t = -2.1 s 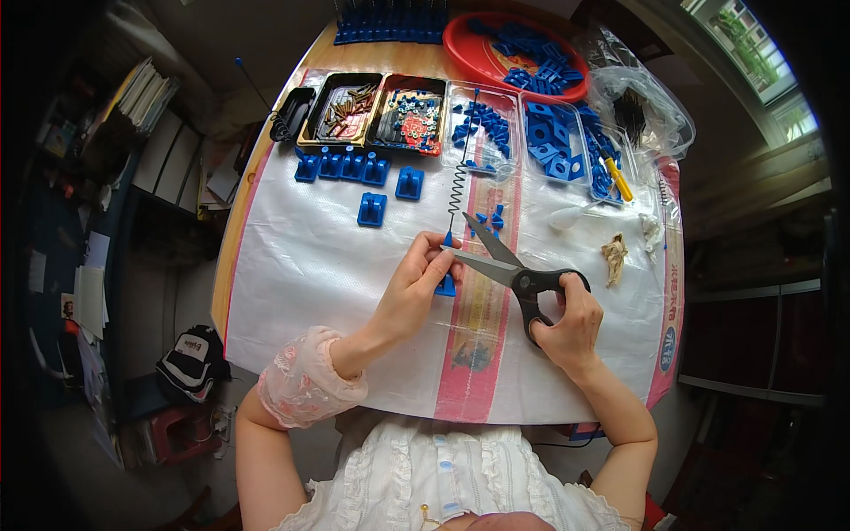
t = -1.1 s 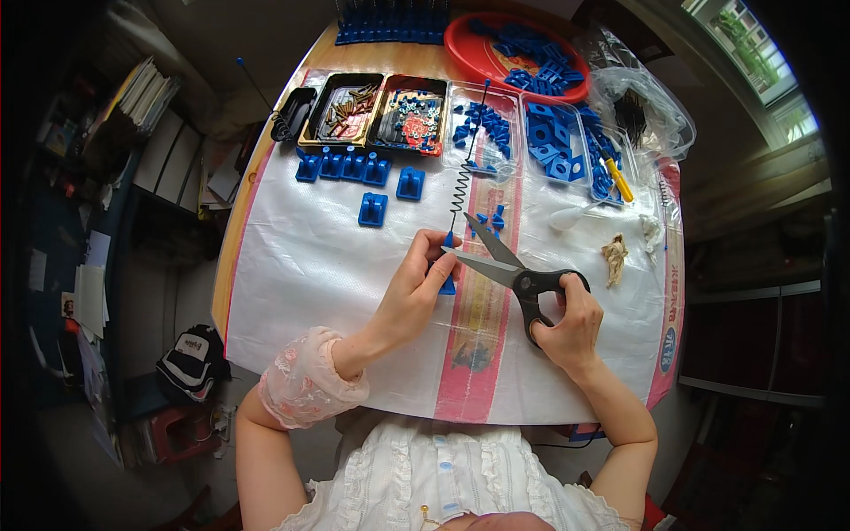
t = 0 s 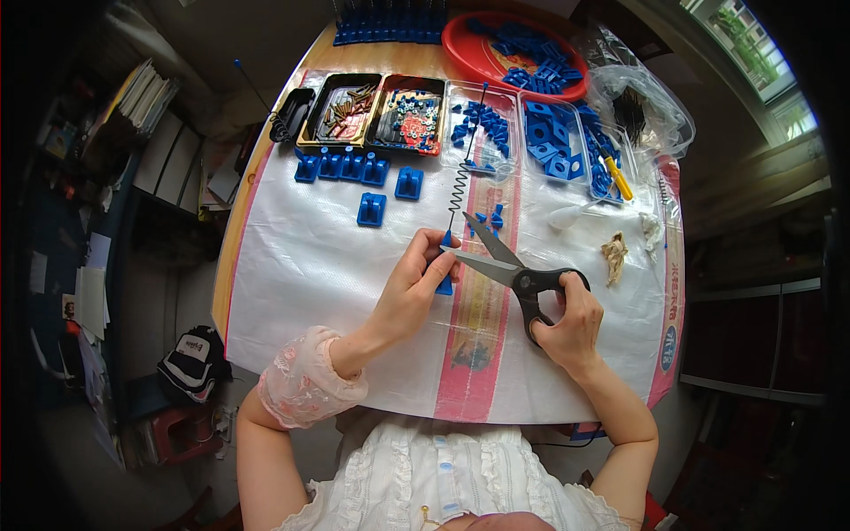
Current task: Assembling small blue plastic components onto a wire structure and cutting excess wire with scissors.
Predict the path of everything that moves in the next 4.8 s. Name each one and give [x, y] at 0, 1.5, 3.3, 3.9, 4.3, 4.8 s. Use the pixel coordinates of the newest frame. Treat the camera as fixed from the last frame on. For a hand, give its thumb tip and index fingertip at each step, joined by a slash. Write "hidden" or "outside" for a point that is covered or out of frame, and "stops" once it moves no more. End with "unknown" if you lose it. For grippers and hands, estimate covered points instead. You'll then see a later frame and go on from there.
left hand: [450, 253]/[456, 247] [447, 252]/[453, 247] [433, 235]/[446, 244] [434, 243]/[448, 247] [439, 243]/[447, 230] [446, 251]/[458, 228]

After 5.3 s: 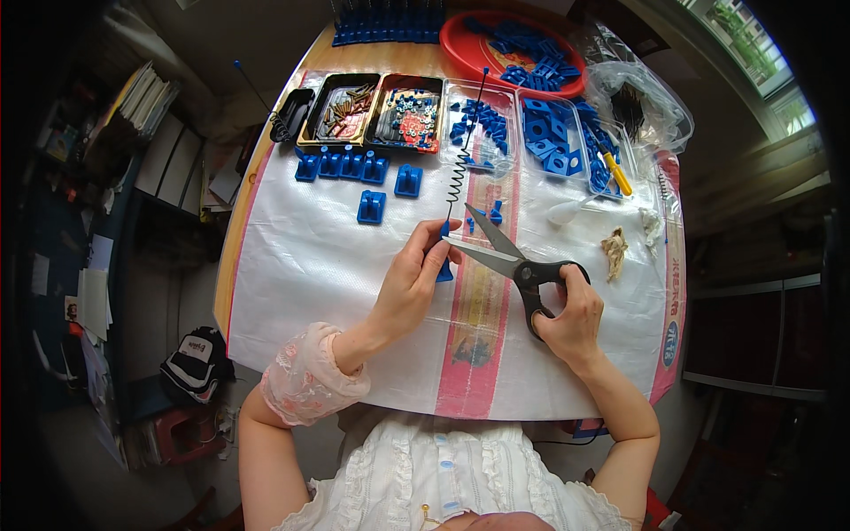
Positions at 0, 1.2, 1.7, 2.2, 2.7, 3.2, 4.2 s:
left hand: [445, 244]/[457, 226] [447, 243]/[460, 231] [447, 244]/[459, 231] [449, 244]/[461, 237] [451, 243]/[461, 233] [450, 244]/[460, 239] [439, 232]/[459, 248]

